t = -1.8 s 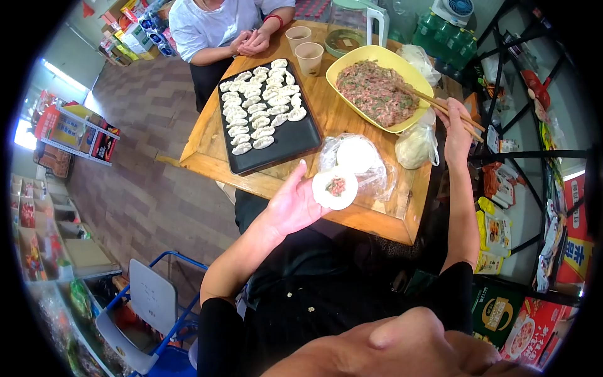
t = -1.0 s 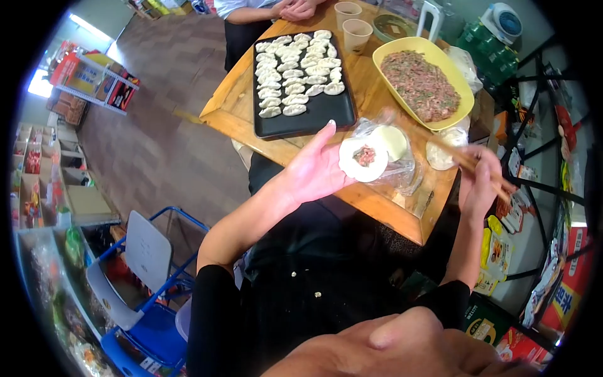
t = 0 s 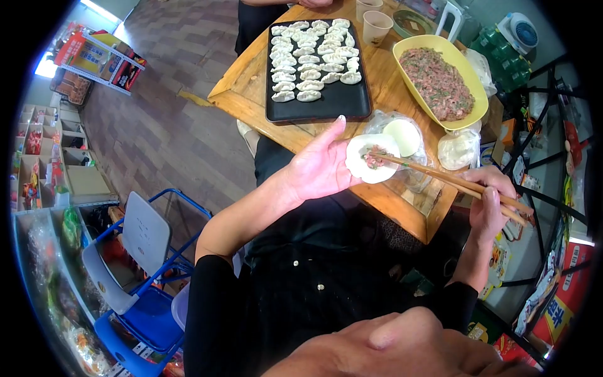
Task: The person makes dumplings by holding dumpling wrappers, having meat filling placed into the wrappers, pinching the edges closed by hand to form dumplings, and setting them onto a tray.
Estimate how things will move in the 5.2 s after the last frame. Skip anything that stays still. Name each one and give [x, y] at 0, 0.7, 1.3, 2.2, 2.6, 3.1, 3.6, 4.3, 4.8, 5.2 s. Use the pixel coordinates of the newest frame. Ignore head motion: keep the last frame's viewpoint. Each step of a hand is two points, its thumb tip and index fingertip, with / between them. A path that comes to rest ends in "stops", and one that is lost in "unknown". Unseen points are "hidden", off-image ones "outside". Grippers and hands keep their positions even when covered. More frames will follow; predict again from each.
pair of wooden chopsticks: [450, 179] [445, 166] [483, 118] stops
white dumpling wrapper with meat filling: [373, 157] [365, 164] [361, 175] [357, 227] [331, 203] [334, 205] [353, 168] [364, 146] [367, 141] [372, 142]
left hand: [341, 115]/[387, 141] [331, 125]/[376, 149] [332, 137]/[376, 161] [352, 237]/[360, 209] [346, 97]/[351, 77] [397, 36]/[382, 23] [400, 35]/[384, 28] [362, 152]/[361, 123] [351, 176]/[352, 147] [376, 169]/[381, 142]
right hand: [486, 193]/[481, 182] [477, 155]/[467, 145] [482, 104]/[480, 100] [390, 203]/[350, 198] [341, 175]/[310, 193] [341, 181]/[312, 198] [373, 138]/[336, 146] [396, 118]/[353, 122] [399, 115]/[357, 117] [399, 118]/[364, 120]

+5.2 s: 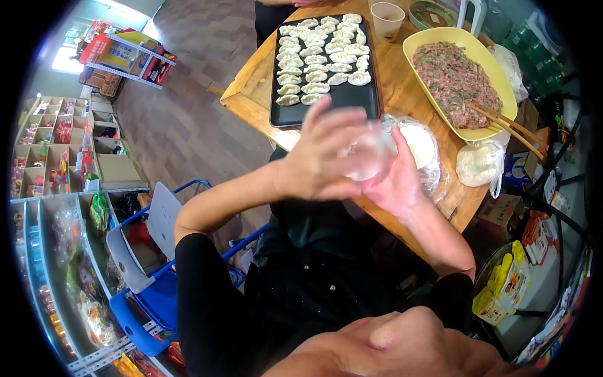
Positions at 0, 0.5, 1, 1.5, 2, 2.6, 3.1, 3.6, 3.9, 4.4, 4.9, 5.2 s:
white dumpling wrapper with meat filling: [366, 156] [360, 158] [368, 154] [378, 141] [382, 152] [373, 146] [374, 143] [367, 151] [363, 158] [352, 169] [355, 161] [354, 164]
left hand: [360, 189]/[373, 157] [407, 22]/[389, 17] [410, 27]/[390, 23] [383, 123]/[387, 108] [383, 181]/[392, 151] [376, 161]/[377, 126] [345, 175]/[361, 165] [344, 170]/[352, 172] [336, 185]/[353, 181] [332, 199]/[358, 200] [347, 169]/[347, 159] [341, 164]/[340, 157]
right hand: [402, 127]/[355, 130] [395, 125]/[339, 133] [407, 123]/[351, 122] [424, 117]/[376, 111] [417, 118]/[369, 119] [414, 118]/[363, 119] [416, 113]/[362, 115] [403, 122]/[356, 128] [395, 128]/[347, 136] [387, 136]/[335, 149] [369, 155]/[338, 144] [341, 178]/[331, 154]

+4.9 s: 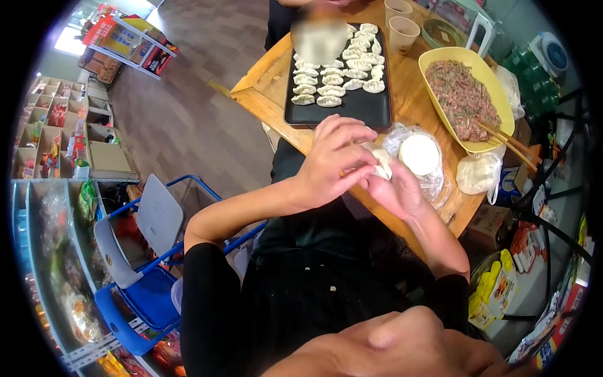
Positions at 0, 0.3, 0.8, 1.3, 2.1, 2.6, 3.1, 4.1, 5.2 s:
white dumpling wrapper with meat filling: [378, 162] [373, 165] [367, 168] [364, 171] [359, 168] [358, 167] [356, 162] [362, 164] [354, 170]
left hand: [369, 169]/[371, 159] [361, 164]/[361, 158] [359, 165]/[359, 160] [355, 169]/[355, 149] [349, 168]/[350, 160] [352, 171]/[349, 162] [360, 171]/[356, 144] [350, 166]/[350, 158] [335, 171]/[338, 157]
right hand: [393, 157]/[361, 144] [361, 178]/[350, 155] [358, 173]/[345, 159] [355, 174]/[347, 153] [359, 170]/[352, 155] [365, 163]/[354, 159] [364, 161]/[360, 156] [366, 165]/[361, 154] [363, 172]/[359, 166]

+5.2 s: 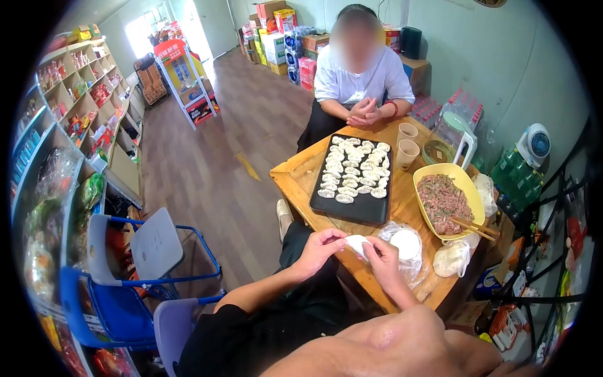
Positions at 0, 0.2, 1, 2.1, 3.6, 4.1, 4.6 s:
left hand: [344, 243]/[347, 235] [344, 246]/[347, 236] [348, 239]/[348, 232] [360, 240]/[358, 238] [355, 245]/[356, 242] stops
right hand: [364, 245]/[361, 242] [364, 246]/[363, 242] [363, 246]/[372, 227] [365, 245]/[372, 228] [360, 246]/[370, 226] [354, 251]/[364, 233] [357, 248]/[369, 227]

